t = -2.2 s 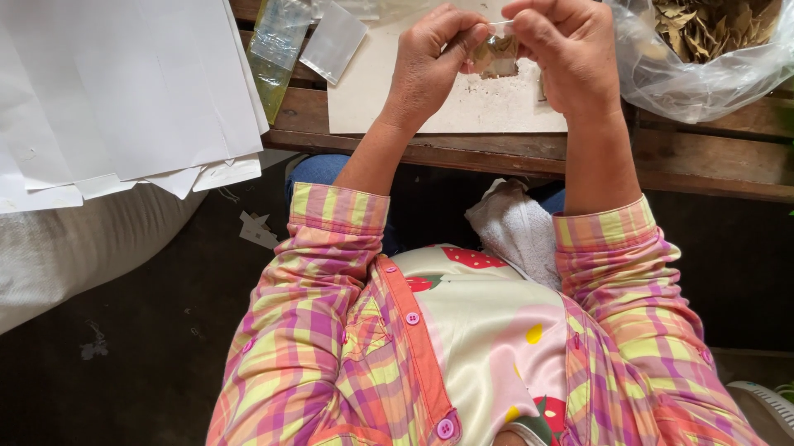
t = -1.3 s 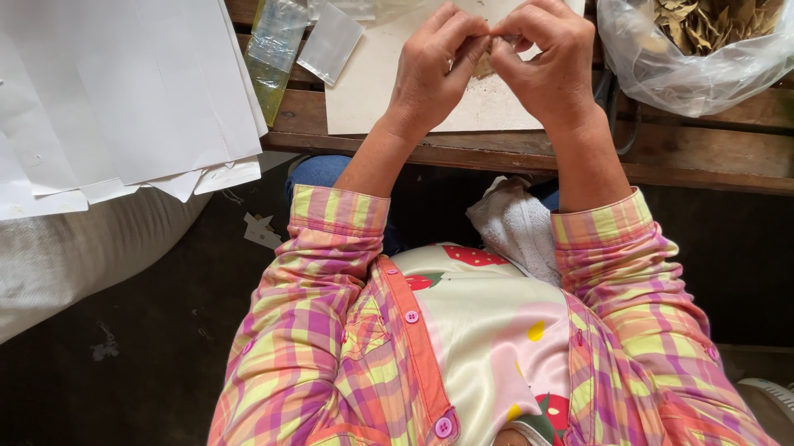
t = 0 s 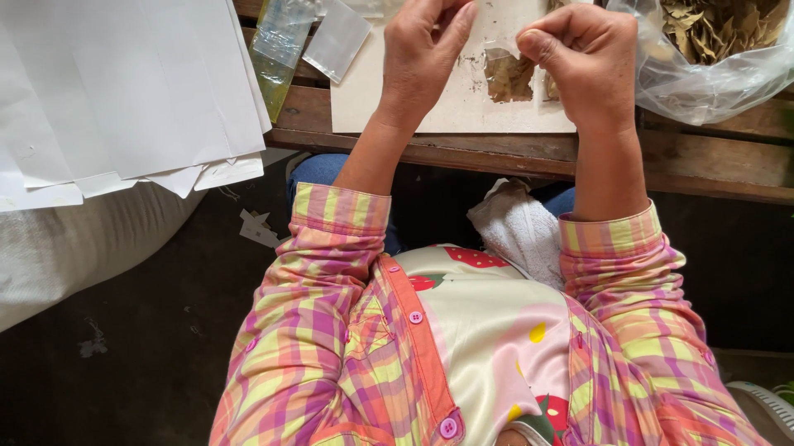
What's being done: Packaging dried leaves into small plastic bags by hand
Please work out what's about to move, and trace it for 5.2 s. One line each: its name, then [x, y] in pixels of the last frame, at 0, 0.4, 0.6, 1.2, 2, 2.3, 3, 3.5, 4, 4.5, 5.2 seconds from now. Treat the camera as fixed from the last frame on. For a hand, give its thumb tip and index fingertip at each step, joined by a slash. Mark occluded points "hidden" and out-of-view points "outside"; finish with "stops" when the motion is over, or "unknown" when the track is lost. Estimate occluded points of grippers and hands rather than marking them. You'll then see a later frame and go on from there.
small clear bag filled with dried leaves: [507, 72] [510, 70] [530, 59] [554, 121] stops
small empty clear plastic bag: hidden hidden hidden hidden hidden hidden [483, 38] [466, 7] [473, 16] [480, 25] hidden
left hand: [473, 9]/[473, 2] [484, 46]/[489, 53] [462, 32]/[470, 39] unknown
right hand: [513, 33]/[523, 35] [516, 42]/[520, 47] [558, 19]/[554, 27] [580, 52]/[576, 33] [574, 26]/[545, 34] [527, 21]/[522, 13] [483, 37]/[505, 39] [479, 29]/[487, 33] [457, 53]/[463, 25] [487, 25]/[492, 28] [491, 35]/[505, 65]

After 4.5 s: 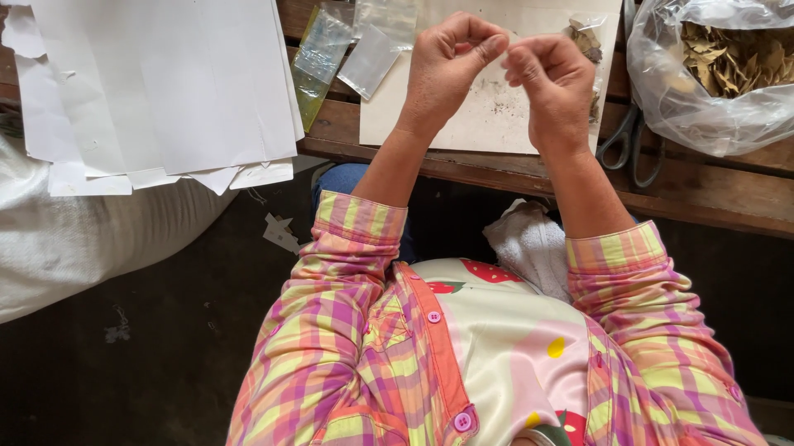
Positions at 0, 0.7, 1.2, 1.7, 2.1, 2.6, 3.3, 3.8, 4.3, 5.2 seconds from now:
small empty clear plastic bag: [506, 52] hidden hidden [513, 68] [527, 58] [534, 52] [535, 51] [531, 46] [531, 66] [521, 80]
left hand: [510, 40]/[503, 45] [518, 51]/[505, 84] [536, 59]/[543, 58] [525, 55]/[513, 64] [527, 54]/[535, 45] [520, 53]/[525, 50] [521, 52]/[517, 49] [524, 53]/[520, 53] [526, 51]/[524, 60] [522, 58]/[520, 69]
right hand: [513, 53]/[517, 56] [516, 62]/[528, 90] [571, 40]/[580, 75] [509, 78]/[517, 76] [527, 54]/[544, 41] [521, 60]/[548, 31] [538, 54]/[549, 36] [530, 57]/[545, 35] [507, 71]/[514, 68] [500, 92]/[491, 80]

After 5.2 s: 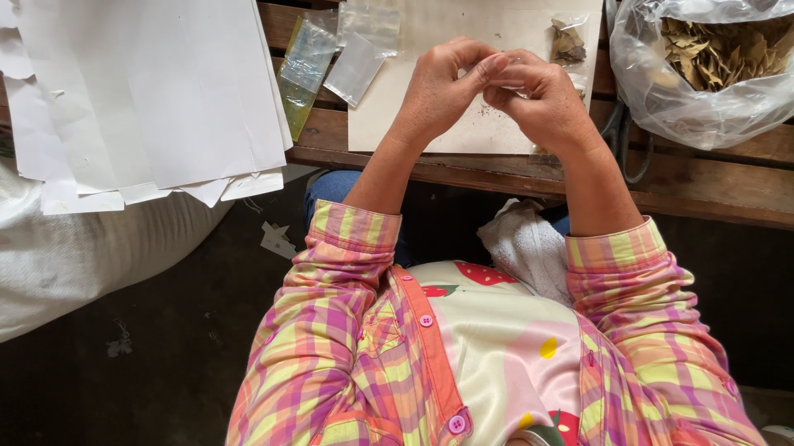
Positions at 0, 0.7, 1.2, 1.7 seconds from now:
small empty clear plastic bag: [506, 81] [512, 57] [507, 81] [500, 74]
left hand: [505, 59]/[505, 70] [482, 82]/[506, 28] [493, 86]/[486, 65] [499, 88]/[504, 39]
right hand: [487, 93]/[476, 82] [517, 60]/[490, 64] [489, 111]/[476, 90] [516, 65]/[487, 66]

